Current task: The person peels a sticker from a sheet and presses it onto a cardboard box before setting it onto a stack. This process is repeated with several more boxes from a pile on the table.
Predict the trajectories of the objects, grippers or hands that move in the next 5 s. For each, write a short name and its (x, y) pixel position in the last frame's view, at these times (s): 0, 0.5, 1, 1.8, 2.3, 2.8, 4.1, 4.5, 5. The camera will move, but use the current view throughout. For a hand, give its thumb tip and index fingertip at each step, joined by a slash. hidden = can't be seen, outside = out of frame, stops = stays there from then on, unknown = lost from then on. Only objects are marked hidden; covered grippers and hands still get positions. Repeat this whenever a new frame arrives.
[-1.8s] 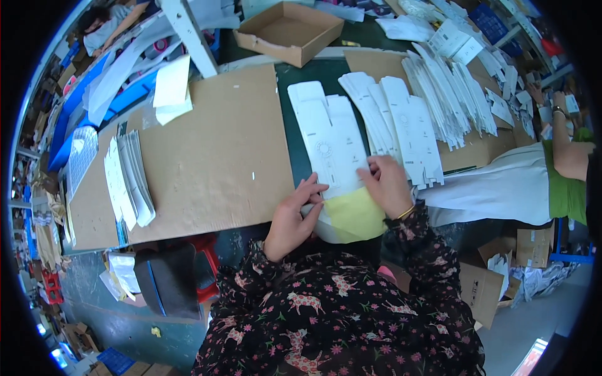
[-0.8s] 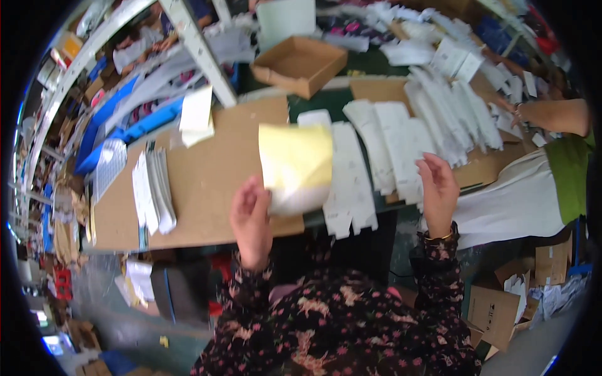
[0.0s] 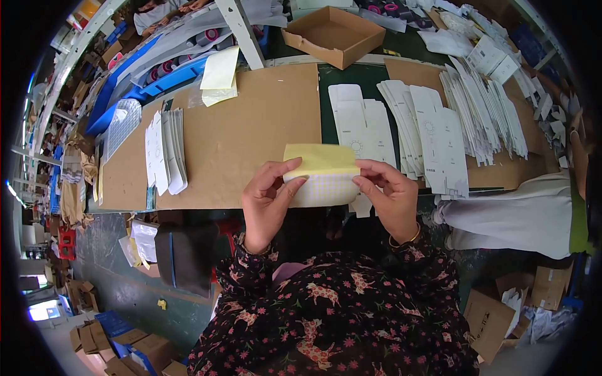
sticker sheet with yellow backing: (321, 175) (322, 178) (330, 194) (333, 196) (331, 195) (326, 200) (323, 200) (336, 205) (340, 213)
left hand: (300, 182)/(298, 162) (325, 177)/(327, 165) (335, 179)/(336, 175) (336, 177)/(340, 174) (337, 174)/(337, 171) (353, 184)/(354, 181) (349, 186)/(349, 183) (347, 189)/(346, 187) (345, 197)/(344, 194)
right hand: (358, 179)/(358, 165) (350, 180)/(349, 171) (359, 176)/(358, 169) (358, 176)/(357, 171) (358, 171)/(357, 167) (352, 124)/(353, 122) (348, 125)/(352, 124) (363, 132)/(366, 125) (388, 182)/(398, 170)

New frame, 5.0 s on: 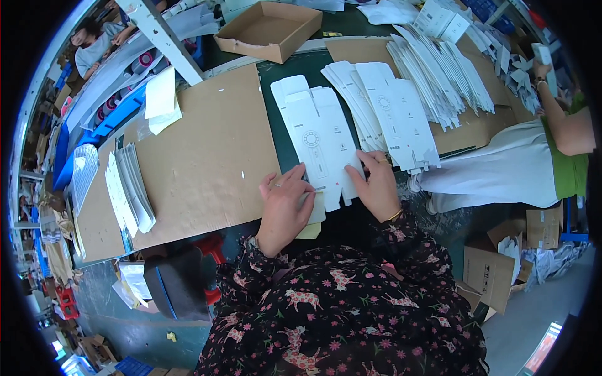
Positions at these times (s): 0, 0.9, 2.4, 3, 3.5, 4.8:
flat white cardboard box: hidden (316, 132) (316, 132) (316, 132) (316, 132) (354, 109)
left hand: (310, 195)/(308, 193) (302, 186)/(301, 183) (310, 181)/(311, 178) (312, 181)/(312, 179) (311, 183)/(312, 180) (296, 188)/(295, 185)
right hand: (351, 169)/(359, 153) (393, 151)/(394, 139) (304, 114)/(307, 111) (290, 100)/(296, 101) (291, 101)/(297, 102) (394, 124)/(397, 113)

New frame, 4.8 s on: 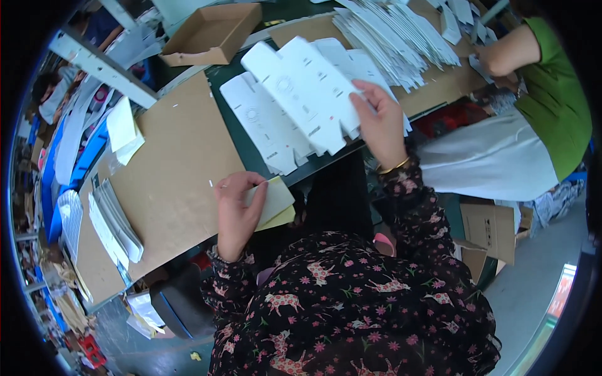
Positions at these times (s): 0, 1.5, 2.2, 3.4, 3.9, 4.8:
sticker sheet with yellow backing: (270, 204) (267, 204) (268, 194) (274, 188) (282, 198) (282, 200)
flat white cardboard box: (306, 92) (347, 82) stops
left hand: (263, 186)/(262, 183) (265, 183)/(262, 180) (265, 173)/(260, 170) (266, 167)/(265, 163) (277, 177)/(277, 159) (277, 175)/(278, 161)
right hand: (350, 97)/(352, 85) (283, 173)/(282, 169) (278, 155)/(275, 151) (268, 137)/(268, 132) (241, 98)/(246, 96) (245, 98)/(250, 89)

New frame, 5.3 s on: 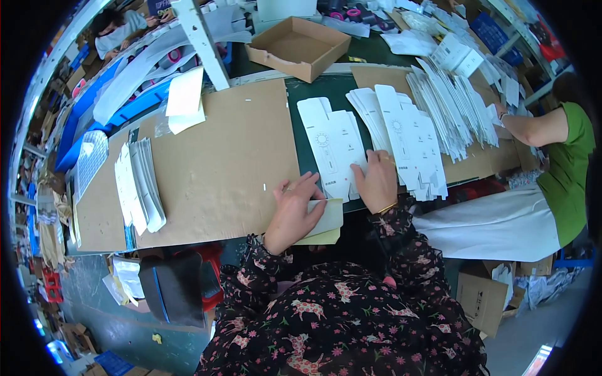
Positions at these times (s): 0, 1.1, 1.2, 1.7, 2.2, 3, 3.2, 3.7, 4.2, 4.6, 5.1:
sticker sheet with yellow backing: (321, 221) (316, 221) (318, 220) (333, 215) (321, 220) (327, 215) (331, 218) (330, 219) (331, 219) (328, 218) (325, 211)
flat white cardboard box: (334, 149) (332, 149) (338, 147) (412, 138) stops
left hand: (321, 203)/(321, 184) (314, 201)/(314, 183) (313, 202)/(313, 189) (330, 197)/(327, 192) (324, 203)/(322, 199) (329, 195)/(327, 193) (330, 197)/(330, 193) (329, 197)/(334, 184) (329, 196)/(329, 194) (326, 197)/(332, 182) (324, 195)/(323, 191)
right hand: (356, 162)/(366, 149) (355, 169)/(362, 156) (365, 167)/(369, 154) (384, 178)/(387, 163) (344, 199)/(345, 192) (337, 152)/(339, 145) (322, 120)/(325, 119) (314, 117)/(318, 117) (316, 117)/(321, 116) (342, 112)/(345, 111) (366, 160)/(372, 157)

